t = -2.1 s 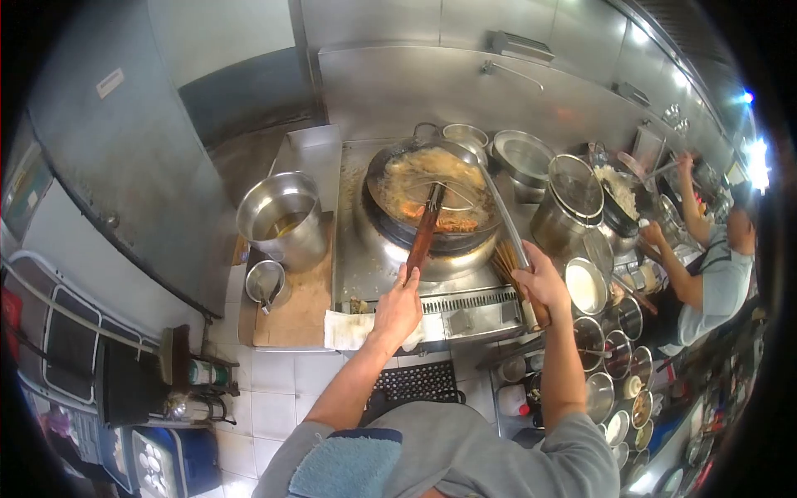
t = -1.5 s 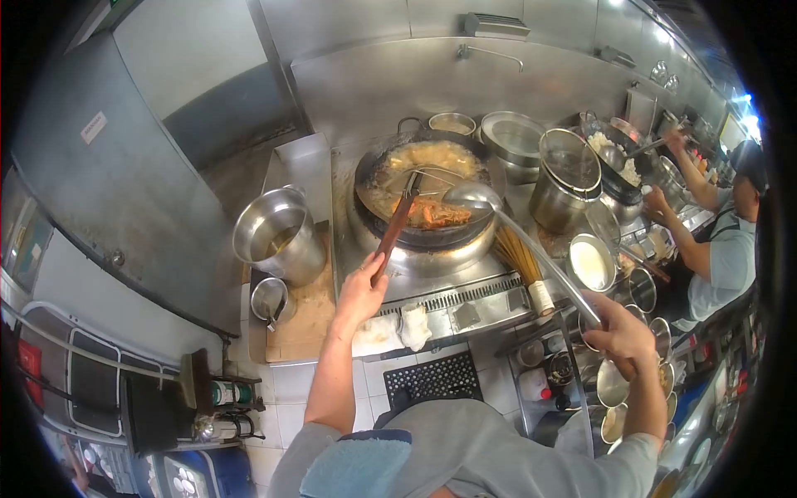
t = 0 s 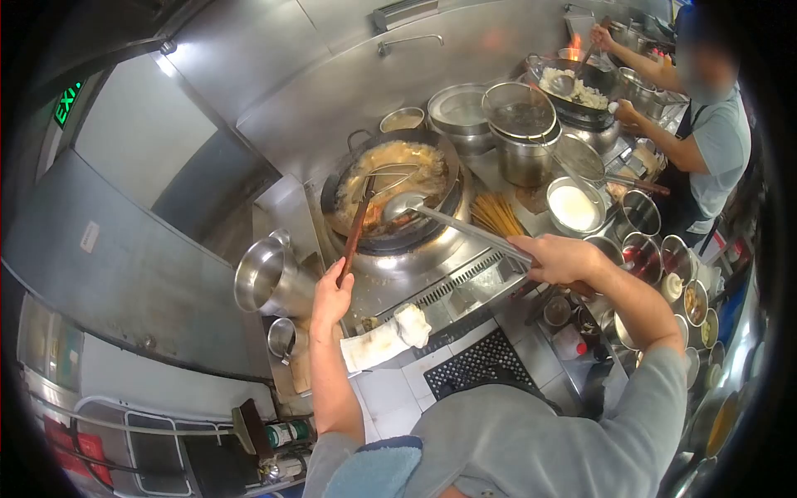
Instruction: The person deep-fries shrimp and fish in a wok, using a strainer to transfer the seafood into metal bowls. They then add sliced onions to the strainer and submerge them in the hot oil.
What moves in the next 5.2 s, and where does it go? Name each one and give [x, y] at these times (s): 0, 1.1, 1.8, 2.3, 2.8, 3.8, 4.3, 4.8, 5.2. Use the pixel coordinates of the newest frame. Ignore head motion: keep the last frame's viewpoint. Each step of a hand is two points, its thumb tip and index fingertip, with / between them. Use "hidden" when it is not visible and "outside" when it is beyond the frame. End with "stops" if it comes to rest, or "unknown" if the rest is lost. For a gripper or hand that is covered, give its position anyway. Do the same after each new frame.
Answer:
wooden-handled wire strainer: [367, 199] [381, 206] [380, 215] stops
long steel ladle: [463, 227] [513, 219] [383, 344] [391, 382] hidden hidden hidden hidden hidden
left hand: [350, 276]/[343, 260] [385, 296]/[373, 277] [380, 400]/[379, 387] [422, 431]/[434, 424] [547, 462]/[552, 458] [473, 425]/[474, 424] [488, 434]/[490, 433] [504, 426]/[505, 425] [524, 438]/[526, 438]
right hand: [533, 278]/[514, 241] [567, 317]/[566, 275] [440, 392]/[432, 358] [411, 415]/[414, 390] outside outside unknown

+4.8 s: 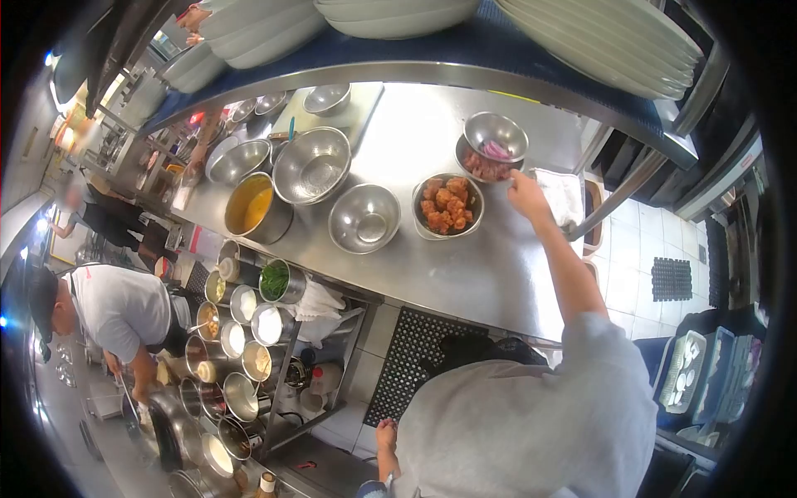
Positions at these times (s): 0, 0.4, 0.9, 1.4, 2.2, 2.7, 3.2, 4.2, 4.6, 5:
large fine-mesh skimmer with metal handle: [189, 494] [189, 494] [189, 494] [189, 494] [189, 494] [189, 494] [189, 494] outside hidden outside
steel bowl of raw meat: [486, 162] [504, 193] [509, 224] [466, 233] hidden hidden hidden hidden hidden hidden
small steel bowl of sliced red onion: [496, 137] [519, 166] [520, 196] [475, 201] hidden hidden hidden hidden hidden hidden
steel bowl of fried meat pieces: [447, 205] [447, 205] [447, 205] [397, 195] [373, 267] hidden hidden hidden hidden hidden
left hand: [396, 420]/[396, 417] [390, 402]/[390, 398] [428, 315]/[429, 299] [413, 251]/[398, 231] [348, 481]/[337, 476] outside outside outside outside outside
right hand: [508, 182]/[509, 176] [549, 198]/[545, 205] [539, 229]/[536, 227] [497, 253]/[493, 260] [329, 410]/[331, 409] outside [191, 471]/[197, 471] outside outside outside

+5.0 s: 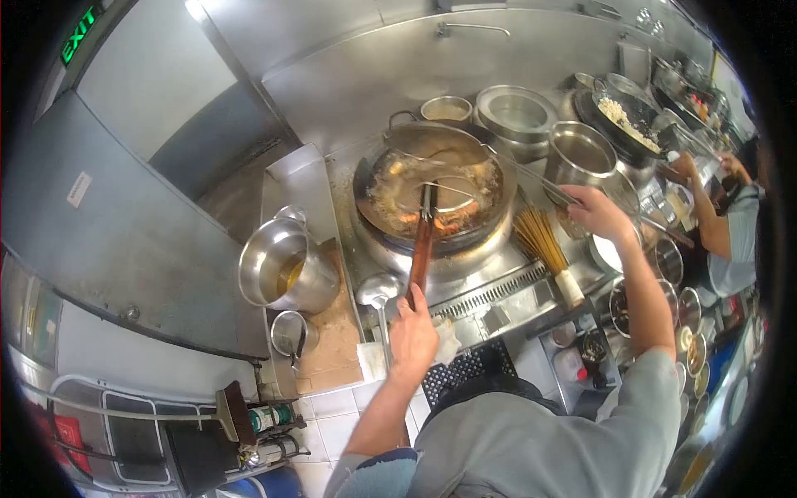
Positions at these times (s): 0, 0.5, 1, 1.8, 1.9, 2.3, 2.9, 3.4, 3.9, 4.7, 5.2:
wooden-handled wire strainer: [427, 217] [391, 197] [380, 190] [390, 201] [384, 201] [373, 213] [374, 216] [351, 214] [358, 211] [413, 222] [424, 222]
large fine-mesh skimmer with metal handle: [446, 146] [496, 134] [481, 140] [428, 131] [439, 123] [477, 144] [485, 144] [471, 158] [474, 164] [497, 146] [493, 142]
left hand: [423, 321]/[411, 285] [370, 292]/[363, 263] [365, 281]/[364, 256] [365, 268]/[371, 260] [351, 274]/[359, 266] [321, 291]/[330, 278] [333, 298]/[340, 281] [299, 314]/[305, 292] [309, 299]/[315, 283] [380, 301]/[387, 289] [381, 296]/[392, 287]
right hand: [571, 205]/[559, 180] [614, 243]/[606, 221] [590, 234]/[582, 215] [539, 225]/[532, 205] [549, 223]/[542, 202] [576, 240]/[570, 219] [612, 208]/[598, 191] [610, 207]/[596, 186] [615, 218]/[601, 194] [564, 272]/[565, 248] [528, 296]/[535, 274]

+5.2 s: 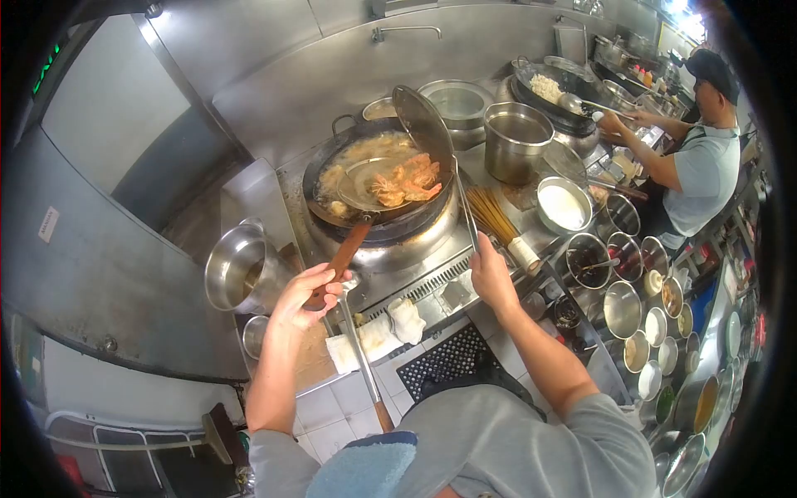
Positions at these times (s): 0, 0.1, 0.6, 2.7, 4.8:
wooden-handled wire strainer: [370, 209] [369, 211] [386, 205] [439, 201] hidden
large fine-mesh skimmer with metal handle: [426, 128] [422, 123] [418, 107] hidden hidden
left hand: [333, 271]/[343, 264] [335, 278]/[348, 271] [380, 283]/[383, 269] [431, 252]/[430, 245] unknown
right hand: [476, 256]/[479, 235] [475, 250]/[478, 230] [496, 215]/[491, 194] [669, 492]/[668, 491] unknown

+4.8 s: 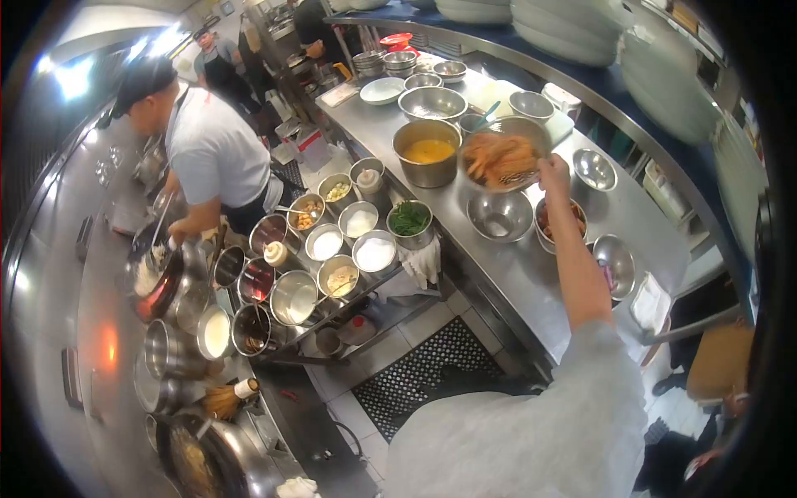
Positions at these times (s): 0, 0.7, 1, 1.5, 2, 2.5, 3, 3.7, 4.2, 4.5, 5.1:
large fine-mesh skimmer with metal handle: hidden [180, 468] [180, 468] [161, 436] [149, 439] [151, 457] [163, 471] [154, 464] [153, 472] [143, 457] [156, 465]

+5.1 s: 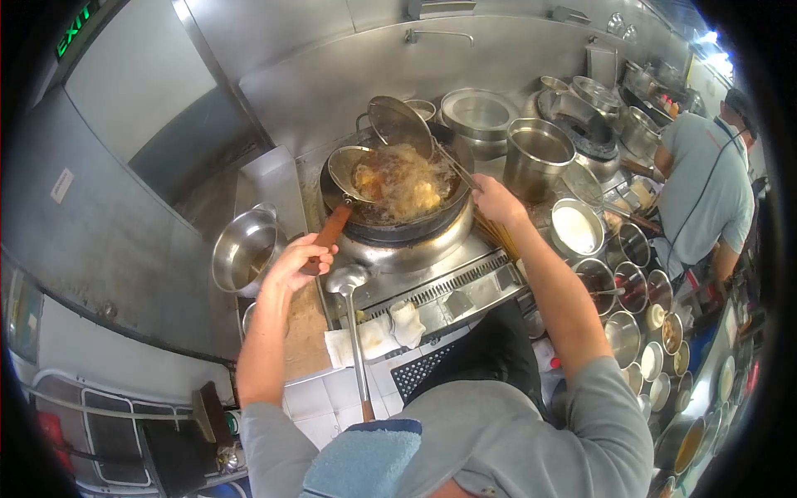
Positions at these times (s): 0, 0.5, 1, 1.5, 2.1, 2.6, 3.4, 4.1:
wooden-handled wire strainer: [350, 197] [351, 190] [329, 189] [384, 204] [411, 202] [407, 193] [404, 194] [396, 204]
large fine-mesh skimmer with metal handle: [405, 129] [403, 128] [419, 146] [447, 135] [451, 126] [441, 116] [445, 131] [442, 112]
left hand: [324, 249]/[331, 237] [311, 252]/[322, 237] [271, 256]/[283, 239] [334, 272]/[343, 258] [367, 258]/[376, 247] [370, 255]/[381, 244] [362, 260]/[372, 246] [334, 274]/[349, 258]
right hand: [477, 192]/[474, 179] [484, 198]/[482, 181] [541, 202]/[530, 186] [552, 215]/[544, 195] [523, 230]/[523, 210] [515, 214]/[513, 195] [532, 225]/[528, 206] [528, 208]/[524, 188]

